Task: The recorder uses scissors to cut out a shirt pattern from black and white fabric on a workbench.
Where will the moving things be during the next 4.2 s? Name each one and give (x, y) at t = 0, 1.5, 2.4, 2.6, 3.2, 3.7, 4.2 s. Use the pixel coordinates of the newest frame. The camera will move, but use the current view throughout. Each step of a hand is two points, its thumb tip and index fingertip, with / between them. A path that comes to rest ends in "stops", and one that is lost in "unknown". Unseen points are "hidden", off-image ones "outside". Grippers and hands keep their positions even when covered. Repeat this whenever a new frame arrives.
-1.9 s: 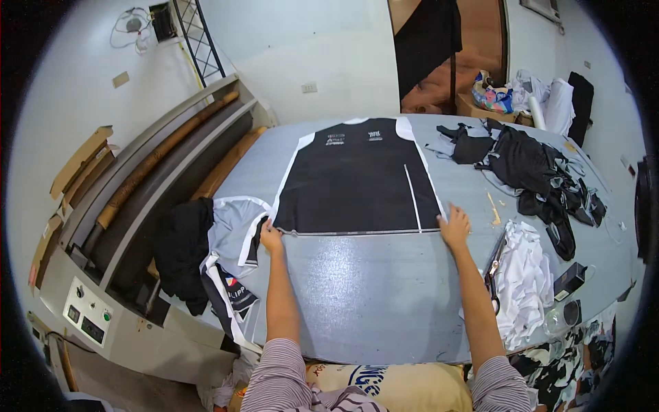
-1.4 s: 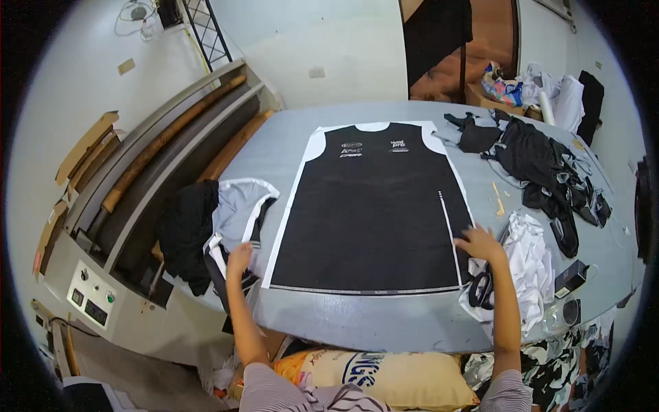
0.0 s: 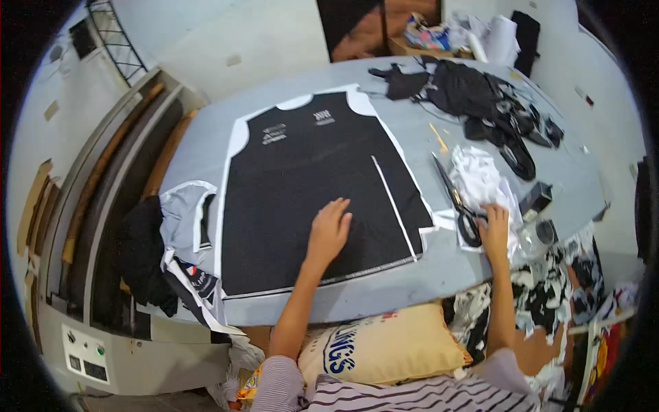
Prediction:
black-handled tailor's scissors: (457, 201) (455, 205) (380, 187) (364, 186) (376, 178) (375, 186) (375, 186)
white-handled scissors: hidden hidden hidden (493, 206) (481, 198) (514, 191) (614, 215)
bunch of white fabric scraps: (482, 187) (482, 187) (480, 209) (465, 214) (452, 221) (455, 216) (469, 212)
left hand: (350, 216)/(347, 201) (396, 235)/(391, 216) (386, 193)/(375, 183) (369, 191)/(358, 182) (396, 211)/(393, 187) (469, 251)/(472, 220) (431, 248)/(438, 225)
right hand: (481, 221)/(484, 208) (458, 230)/(471, 222) (463, 225)/(473, 217) (435, 247)/(439, 235) (478, 205)/(487, 201) (505, 195)/(514, 188) (618, 234)/(618, 234)

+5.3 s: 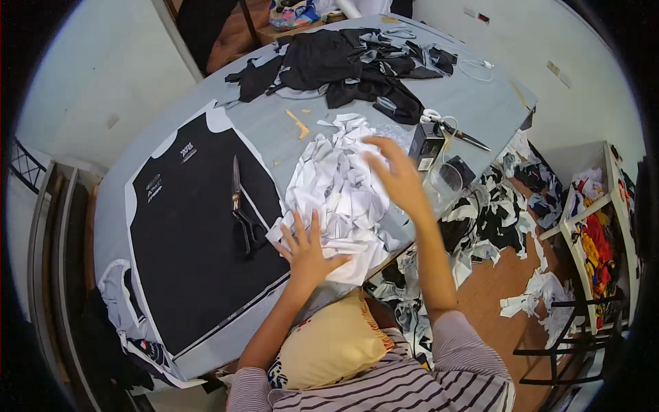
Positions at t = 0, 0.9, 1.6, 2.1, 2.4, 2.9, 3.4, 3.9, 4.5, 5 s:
bunch of white fabric scraps: (338, 196) (325, 196) (336, 234) (348, 245) (462, 261) (493, 259) (434, 271) stops
left hand: (350, 262)/(315, 215) (344, 260)/(307, 216) (325, 251)/(310, 226) (347, 259)/(351, 244) (388, 284)/(398, 265) (374, 281)/(383, 261) (314, 241)/(310, 221) (327, 254)/(313, 230) (339, 254)/(322, 229) (344, 269)/(333, 241)
right hand: (377, 157)/(376, 145) (318, 129)/(319, 121) (306, 267)/(318, 212) (338, 254)/(344, 223) (469, 258)/(472, 249) (480, 264)/(502, 263) (460, 315)/(462, 315) (454, 256)/(448, 256) (364, 265)/(376, 238) (236, 224)/(238, 213)

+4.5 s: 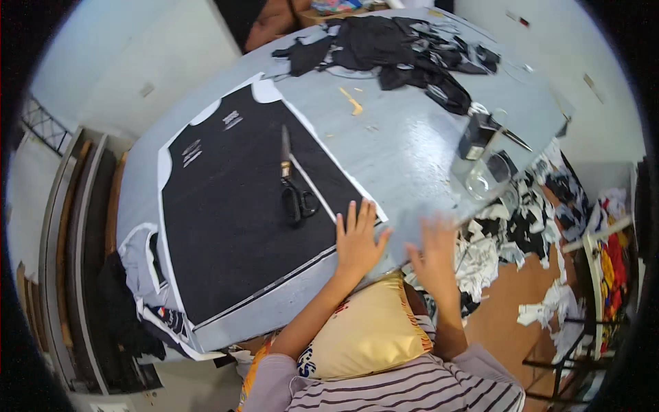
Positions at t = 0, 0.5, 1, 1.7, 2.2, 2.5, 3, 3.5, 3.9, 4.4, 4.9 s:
black-handled tailor's scissors: (287, 176) (288, 170) (301, 189) (406, 219) (432, 251) (430, 286) (421, 291) (437, 295) (415, 279) (410, 274) (416, 279)
left hand: (386, 232)/(371, 205) (389, 248)/(382, 218) (393, 252)/(389, 223) (400, 210)/(412, 224) (436, 271)/(450, 253) (378, 240)/(363, 206) (371, 240)/(367, 214) (373, 244)/(366, 213) (376, 249)/(361, 207) stops
right hand: (412, 244)/(426, 218) (281, 192)/(285, 181) (299, 207)/(310, 198) (406, 267)/(397, 248) (431, 316)/(423, 294) (435, 339)/(436, 323) (441, 334)/(440, 335) (469, 333)/(463, 340) (432, 317)/(433, 320) (426, 311)/(432, 317) (425, 314)/(434, 321)

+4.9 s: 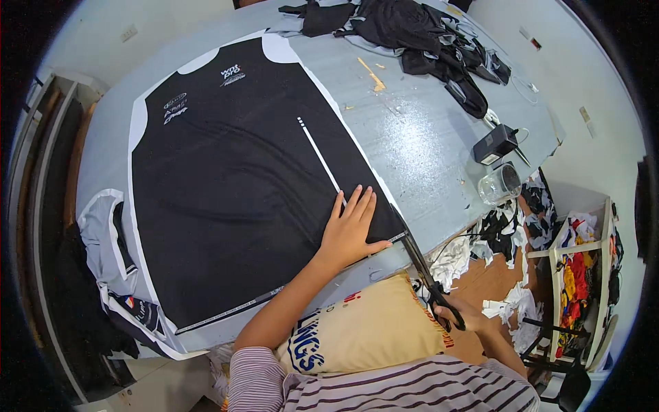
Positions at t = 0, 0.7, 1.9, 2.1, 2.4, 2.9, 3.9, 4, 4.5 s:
black-handled tailor's scissors: (425, 274) (423, 264) (425, 266) (427, 266) (427, 264) (427, 260) (425, 253) (425, 252) (421, 245)
left hand: (389, 244)/(372, 196) (390, 243)/(374, 197) (390, 242)/(385, 225) (390, 242)/(383, 223) (386, 233)/(373, 203) (386, 236)/(366, 193) stops
right hand: (433, 309)/(437, 315) (431, 307)/(440, 309) (430, 308)/(442, 309) (432, 307)/(442, 308) (430, 308)/(443, 307) (431, 304)/(443, 306) (426, 290)/(440, 296) (427, 292)/(441, 297) (423, 287)/(436, 293)

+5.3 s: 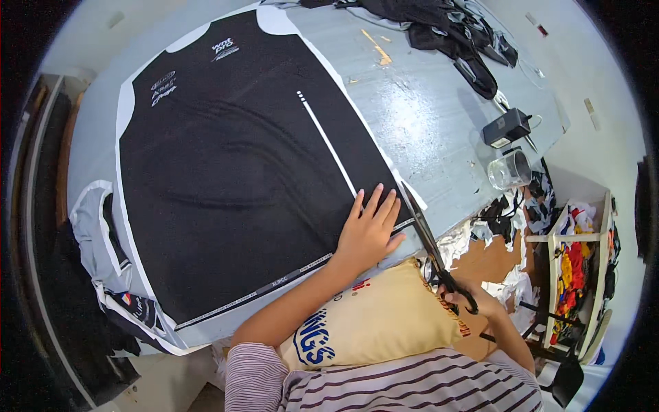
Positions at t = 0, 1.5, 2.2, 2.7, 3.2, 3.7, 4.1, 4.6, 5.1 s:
black-handled tailor's scissors: (432, 250) (421, 225) (418, 214) (417, 217) (415, 207) (412, 201) (411, 199) (408, 194) (405, 185)
right hand: (444, 297)/(440, 294) (430, 267)/(439, 278) (431, 259)/(440, 267) (426, 262)/(438, 270) (424, 249)/(437, 263) (424, 243)/(436, 258) (421, 240)/(436, 254) (417, 231)/(431, 247) (413, 220)/(430, 239)

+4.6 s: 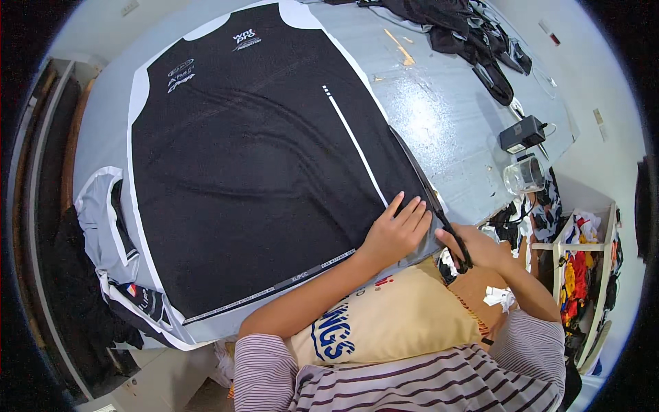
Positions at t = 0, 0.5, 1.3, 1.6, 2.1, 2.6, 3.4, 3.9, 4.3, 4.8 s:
black-handled tailor's scissors: (429, 194) (427, 185) (418, 168) (417, 162) (412, 150) (407, 141) (398, 127) (390, 115) (387, 107) (378, 95)
right hand: (437, 230)/(448, 247) (434, 219)/(448, 239) (424, 193)/(437, 219) (421, 186)/(434, 213) (415, 177)/(436, 206) (410, 164)/(432, 192) (397, 148)/(423, 179) (388, 132)/(413, 164) (383, 121)/(408, 152) (372, 106)/(398, 133)

